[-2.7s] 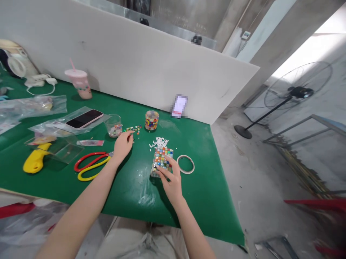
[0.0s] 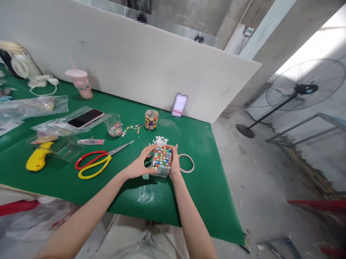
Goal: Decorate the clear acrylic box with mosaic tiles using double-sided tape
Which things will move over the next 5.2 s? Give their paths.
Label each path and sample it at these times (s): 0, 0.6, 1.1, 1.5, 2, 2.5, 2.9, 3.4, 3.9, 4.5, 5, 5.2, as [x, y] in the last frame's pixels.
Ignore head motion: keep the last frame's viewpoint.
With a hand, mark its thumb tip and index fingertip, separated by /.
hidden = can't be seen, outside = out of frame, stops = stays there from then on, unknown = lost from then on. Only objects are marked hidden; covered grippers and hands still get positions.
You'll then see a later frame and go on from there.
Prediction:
clear acrylic box with mosaic tiles: [162, 161] [164, 163] [163, 177] stops
white double-sided tape roll: [186, 163] [186, 163] [186, 163] [184, 163] [184, 162] [187, 162] [187, 163] [187, 163] [186, 160] [181, 177] [176, 189] [173, 179]
small mosaic tile: hidden hidden hidden hidden hidden hidden hidden hidden hidden [170, 176] [166, 184] [166, 185]
left hand: [158, 171]/[158, 146] [162, 175]/[161, 148] [140, 141]/[143, 138] [140, 133]/[137, 129] [142, 134]/[140, 130] [141, 133]/[138, 129] [141, 139]/[139, 136] [141, 134]/[139, 131] [145, 132]/[144, 140] [169, 183]/[168, 179] [161, 186]/[178, 177] [159, 194]/[179, 180]
right hand: [174, 145]/[165, 147] [181, 150]/[170, 145] [183, 152]/[174, 145] [177, 164]/[184, 164] [175, 164]/[182, 165] [179, 162]/[181, 168] [180, 163]/[182, 169] [180, 163]/[182, 170] [185, 166]/[181, 169] [187, 196]/[179, 196] [177, 209]/[167, 186] [175, 203]/[173, 196]

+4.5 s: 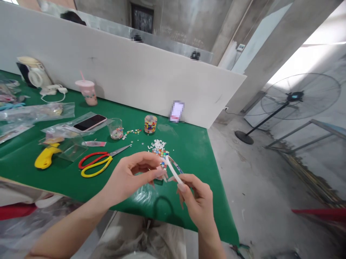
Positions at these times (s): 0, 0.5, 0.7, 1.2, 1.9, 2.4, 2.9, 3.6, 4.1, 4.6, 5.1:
white double-sided tape roll: [175, 171] [168, 180] [166, 171] [173, 176] [172, 181] [170, 183] [171, 185] [171, 185] [173, 182] [174, 180] [173, 179]
small mosaic tile: [163, 165] [159, 171] [159, 172] [159, 174] [158, 177] [160, 187] [161, 188] hidden hidden hidden hidden
left hand: [162, 171]/[162, 167] [156, 174]/[169, 164] [154, 181]/[169, 166] [160, 189]/[175, 166] [153, 181]/[156, 179] [159, 194]/[166, 186] [162, 190]/[166, 189] [160, 192]/[168, 188] [163, 188]/[167, 189] [165, 188]/[169, 185] [165, 184]/[167, 181]
right hand: [177, 183]/[171, 184] [168, 193]/[161, 174] [167, 187]/[165, 182] [168, 195]/[170, 181] [174, 198]/[170, 187] [171, 195]/[160, 188] [175, 194]/[162, 194] [174, 193]/[159, 187] [174, 192]/[162, 193] [174, 189]/[164, 195] [171, 187]/[166, 195]

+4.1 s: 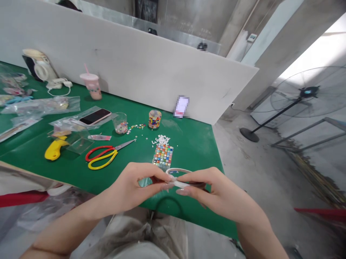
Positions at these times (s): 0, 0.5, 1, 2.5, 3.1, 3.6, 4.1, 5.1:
white double-sided tape roll: [179, 178] [180, 176] [180, 174] [184, 160] stops
left hand: [170, 183]/[173, 184] [171, 183]/[175, 181] [171, 179]/[173, 176] [179, 154]/[179, 140] [182, 157]/[173, 146] [190, 174]/[192, 183] [185, 176]/[189, 192] [182, 182]/[176, 198]
right hand: [181, 188]/[168, 188] [181, 184]/[170, 189] [177, 182]/[172, 190] [181, 169]/[176, 152] [197, 155]/[185, 151] [201, 164]/[193, 161] [208, 164]/[187, 164] [198, 169]/[197, 196]

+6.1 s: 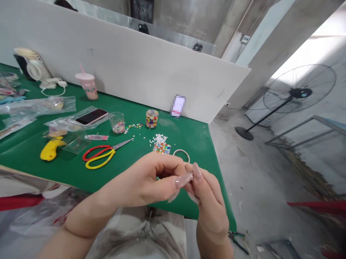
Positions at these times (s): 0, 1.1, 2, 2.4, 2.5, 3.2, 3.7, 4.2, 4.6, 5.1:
clear acrylic box with mosaic tiles: [162, 150] [162, 150] [162, 150] [162, 150] [162, 150] [162, 150] [155, 147] [154, 148] [154, 149] [160, 150]
small mosaic tile: [192, 175] [190, 171] [185, 162] [190, 164] [192, 164] hidden hidden hidden hidden hidden
white tape backing scrap: hidden hidden [185, 161] [179, 160] [174, 154] hidden hidden hidden hidden hidden
left hand: [189, 177]/[169, 189] [188, 173]/[167, 187] [177, 170]/[169, 181] [168, 164]/[165, 175] [165, 157]/[162, 167] [160, 134]/[159, 134] [145, 149]/[147, 152] [150, 151]/[151, 154] [150, 155]/[151, 150] [160, 164]/[158, 142]
right hand: [192, 164]/[192, 195] [191, 165]/[186, 192] [186, 163]/[186, 181] [193, 157]/[193, 185] [193, 155]/[195, 183] [159, 162]/[163, 166] [158, 164]/[161, 167] [160, 163]/[162, 165] [161, 157]/[164, 158] [173, 143]/[167, 140]

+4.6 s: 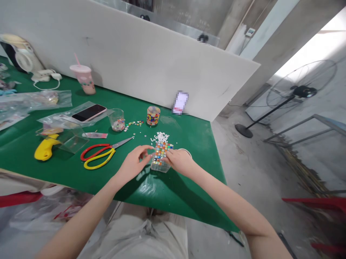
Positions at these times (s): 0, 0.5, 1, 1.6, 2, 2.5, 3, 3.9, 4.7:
clear acrylic box with mosaic tiles: [162, 157] [166, 156] [170, 153] [171, 155] [170, 159] [169, 162] [170, 162] [172, 161] [171, 165]
left hand: [152, 156]/[153, 150] [163, 165]/[160, 142] [164, 165]/[160, 138] [163, 170]/[159, 143] [163, 172]/[160, 144] [163, 172]/[160, 144] [162, 171]/[160, 144] [164, 174]/[161, 143] [164, 175]/[160, 143]
right hand: [163, 157]/[167, 159] [176, 142]/[169, 140] [174, 143]/[167, 144] [179, 146]/[170, 147] stops

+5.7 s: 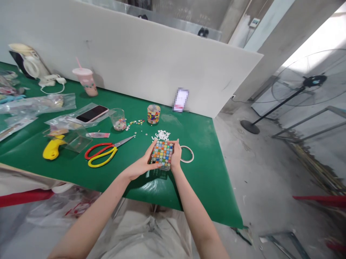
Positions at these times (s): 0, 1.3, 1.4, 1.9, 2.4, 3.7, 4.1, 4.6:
left hand: [163, 163]/[154, 139] [160, 171]/[157, 138] [160, 171]/[157, 138] [164, 172]/[160, 140] [163, 175]/[161, 141] [154, 161]/[147, 150] stops

